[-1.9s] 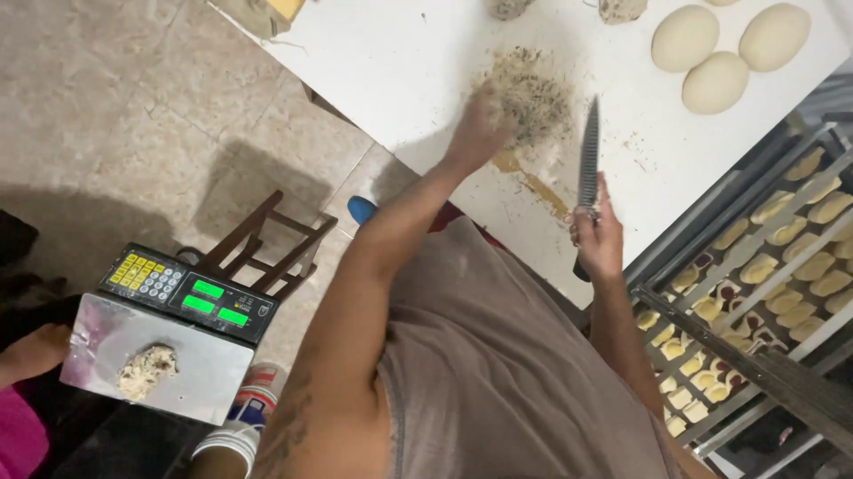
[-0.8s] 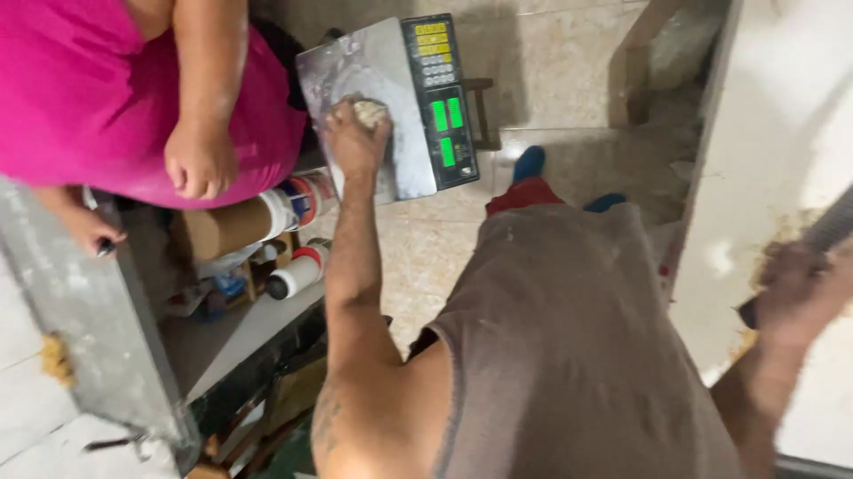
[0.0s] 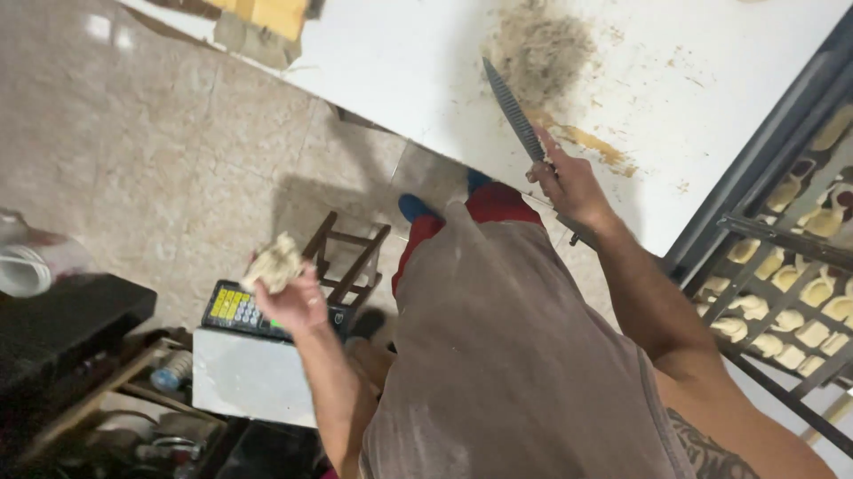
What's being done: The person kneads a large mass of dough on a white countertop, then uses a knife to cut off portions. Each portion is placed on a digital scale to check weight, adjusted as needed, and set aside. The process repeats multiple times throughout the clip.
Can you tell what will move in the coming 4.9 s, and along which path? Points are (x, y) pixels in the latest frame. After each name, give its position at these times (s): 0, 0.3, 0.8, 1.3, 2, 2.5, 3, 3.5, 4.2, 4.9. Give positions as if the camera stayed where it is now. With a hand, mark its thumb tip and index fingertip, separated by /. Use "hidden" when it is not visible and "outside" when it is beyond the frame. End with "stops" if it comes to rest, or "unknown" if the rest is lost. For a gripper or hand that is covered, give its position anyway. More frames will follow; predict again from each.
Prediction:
black kitchen knife: (525, 133) (631, 117) (737, 110) (684, 97) (595, 98) (549, 86) (554, 50) (554, 14) (568, 53) (579, 123)
seeded dough portion: (275, 263) (479, 83) (658, 46) stops
seeded dough mass: (546, 56) (546, 56) (546, 56) (529, 72) (520, 81) stops
left hand: (253, 277)/(262, 254) (503, 88)/(473, 61) (648, 111)/(649, 74) (557, 87)/(550, 59) (447, 120)/(440, 96) (449, 114)/(448, 95) (433, 121)/(433, 106) (430, 122)/(429, 111) (426, 126)/(426, 116) (438, 122)/(440, 108)
right hand: (540, 164)/(536, 126) (631, 159)/(644, 122) (716, 140)/(745, 121) (675, 126)/(695, 99) (596, 134)/(604, 107) (568, 118)/(562, 98) (574, 79)/(572, 82) (585, 58)/(564, 22) (601, 78)/(587, 61) (581, 160)/(586, 133)

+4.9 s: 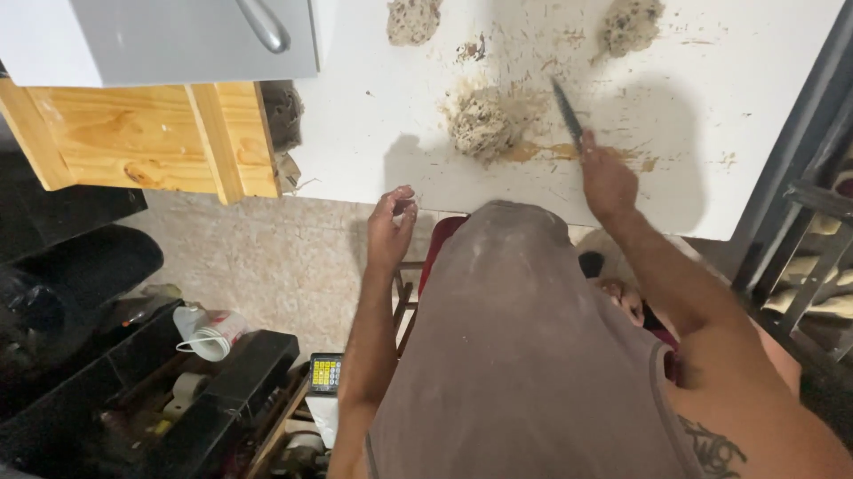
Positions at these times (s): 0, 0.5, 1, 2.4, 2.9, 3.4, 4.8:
black kitchen knife: (573, 126) (561, 151) (505, 153) (566, 128) (560, 146) (562, 114) (515, 138)
seeded dough mass: (485, 124) (485, 124) (469, 128) (478, 134) (500, 106) (509, 76) (501, 77)
left hand: (411, 206)/(409, 194) (394, 210)/(393, 197) (385, 214)/(383, 202) (450, 137)/(463, 140) (457, 147)/(464, 146) (456, 80)/(487, 78) (390, 177)/(393, 168)
right hand: (586, 165)/(584, 134) (574, 184)/(574, 161) (520, 184)/(518, 156) (584, 157)/(582, 131) (578, 170)/(570, 143) (585, 161)/(571, 129) (531, 166)/(541, 155)

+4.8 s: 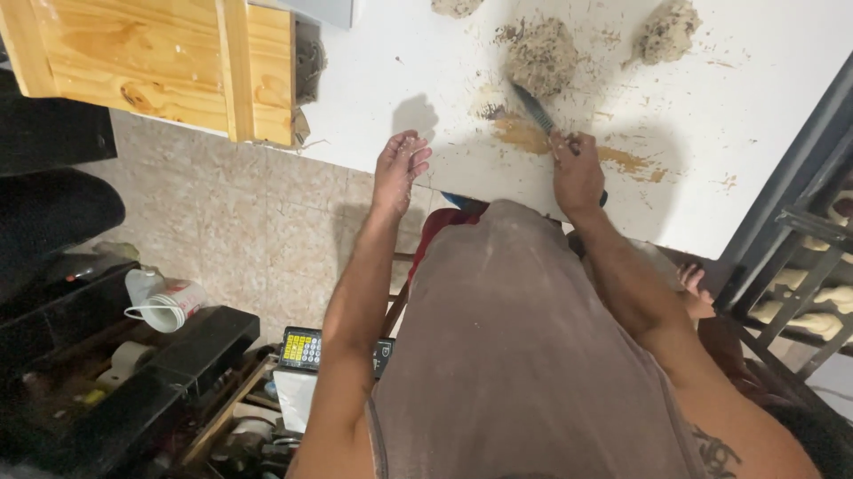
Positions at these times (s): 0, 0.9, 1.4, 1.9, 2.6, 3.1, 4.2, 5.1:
black kitchen knife: (544, 122) (620, 134) (634, 98) (611, 109) (553, 115) (547, 111) (603, 138) (579, 79)
seeded dough mass: (541, 57) (548, 59) (551, 47) (523, 74) (525, 80) (536, 65) (529, 74) (529, 74)
seeded dough portion: hidden hidden hidden hidden hidden (507, 92) (506, 93) (364, 266)
left hand: (413, 140)/(416, 133) (570, 98)/(550, 34) (558, 78)/(545, 31) (514, 115)/(481, 68) (518, 120)/(505, 87) (529, 121)/(514, 79) (525, 115)/(503, 94) (384, 280)/(358, 267)
right hand: (556, 153)/(567, 144) (632, 171)/(637, 148) (644, 141)/(649, 118) (622, 141)/(626, 111) (565, 151)/(568, 117) (558, 144)/(563, 133) (610, 178)/(616, 173) (592, 124)/(586, 110)

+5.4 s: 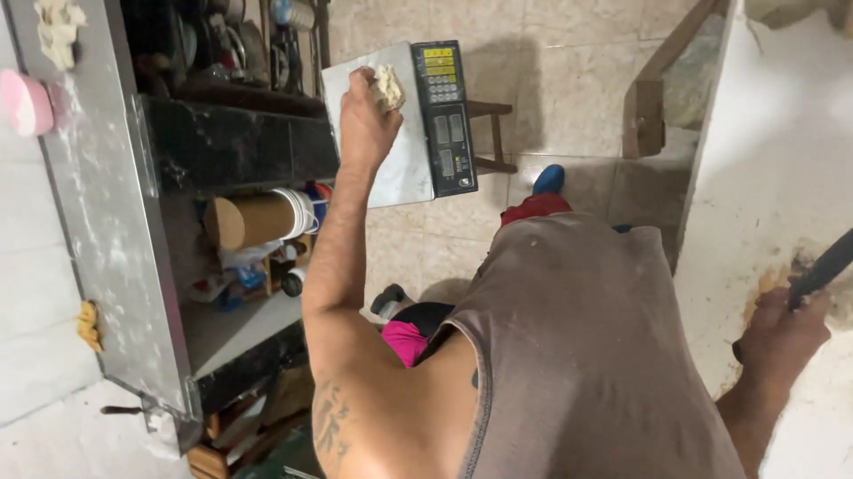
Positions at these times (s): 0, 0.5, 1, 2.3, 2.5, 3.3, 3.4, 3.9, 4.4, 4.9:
black kitchen knife: (816, 273) (816, 238) (836, 236) (767, 318) (757, 321) outside outside (785, 465) (812, 472) outside
seeded dough mass: outside outside outside outside outside outside outside (822, 308) (766, 298) (666, 170)
seeded dough portion: (385, 89) (371, 135) (371, 135) (365, 129) (364, 128) (831, 414) (823, 408) stops
left hand: (393, 117)/(377, 81) (344, 109)/(323, 84) (349, 129)/(331, 107) unknown
right hand: (784, 293)/(789, 297) (776, 263)/(787, 259) (796, 275)/(804, 264) (736, 349)/(741, 340) (734, 350)/(736, 342) (768, 470)/(767, 464) outside/(766, 476) (760, 452)/(748, 443) (778, 459)/(773, 450) (807, 406)/(802, 408)

